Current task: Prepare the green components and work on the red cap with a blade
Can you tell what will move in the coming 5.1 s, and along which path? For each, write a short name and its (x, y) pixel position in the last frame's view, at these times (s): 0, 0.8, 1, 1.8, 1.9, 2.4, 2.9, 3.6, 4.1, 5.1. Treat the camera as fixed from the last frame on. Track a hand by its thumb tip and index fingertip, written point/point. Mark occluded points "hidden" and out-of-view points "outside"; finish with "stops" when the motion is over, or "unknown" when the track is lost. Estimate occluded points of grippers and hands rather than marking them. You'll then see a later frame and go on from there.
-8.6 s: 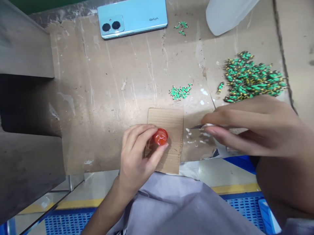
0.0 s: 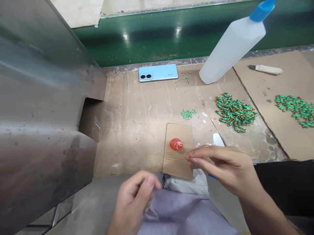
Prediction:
handful of green and gold components: hidden (164, 171) (165, 172) (163, 159) (158, 153) (149, 149) (158, 156) (157, 156) (156, 156) (169, 166)
tiny green pin: hidden (186, 164) (189, 166) (191, 152) (192, 145) (186, 145) (185, 145) (184, 146) (184, 146) (196, 165)
right hand: (193, 160)/(191, 160) (188, 168)/(185, 167) (189, 168)/(190, 171) (191, 153)/(193, 156) (193, 147)/(194, 150) (187, 145)/(188, 148) (186, 145)/(187, 149) (186, 146)/(186, 149) (185, 146)/(185, 149) (193, 162)/(198, 167)

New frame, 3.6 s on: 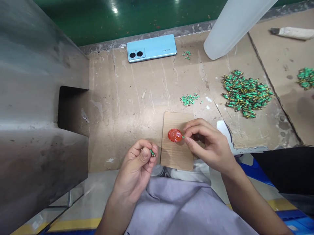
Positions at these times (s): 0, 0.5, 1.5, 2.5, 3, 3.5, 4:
handful of green and gold components: (151, 153) (149, 152) (164, 163) (166, 174) (167, 175) stops
tiny green pin: (183, 137) (183, 137) (196, 160) (186, 173) (185, 174) (184, 175) (184, 177)
left hand: (152, 149)/(149, 150) (162, 154)/(156, 144) (177, 160)/(173, 160) (186, 178)/(181, 172) (193, 180)/(185, 175) (192, 183)/(184, 176) (192, 185)/(184, 179)
right hand: (185, 137)/(186, 141) (184, 137)/(185, 141) (194, 157)/(199, 163) (186, 171)/(191, 180) (185, 171)/(188, 179) (187, 173)/(189, 182) (187, 174)/(188, 184)

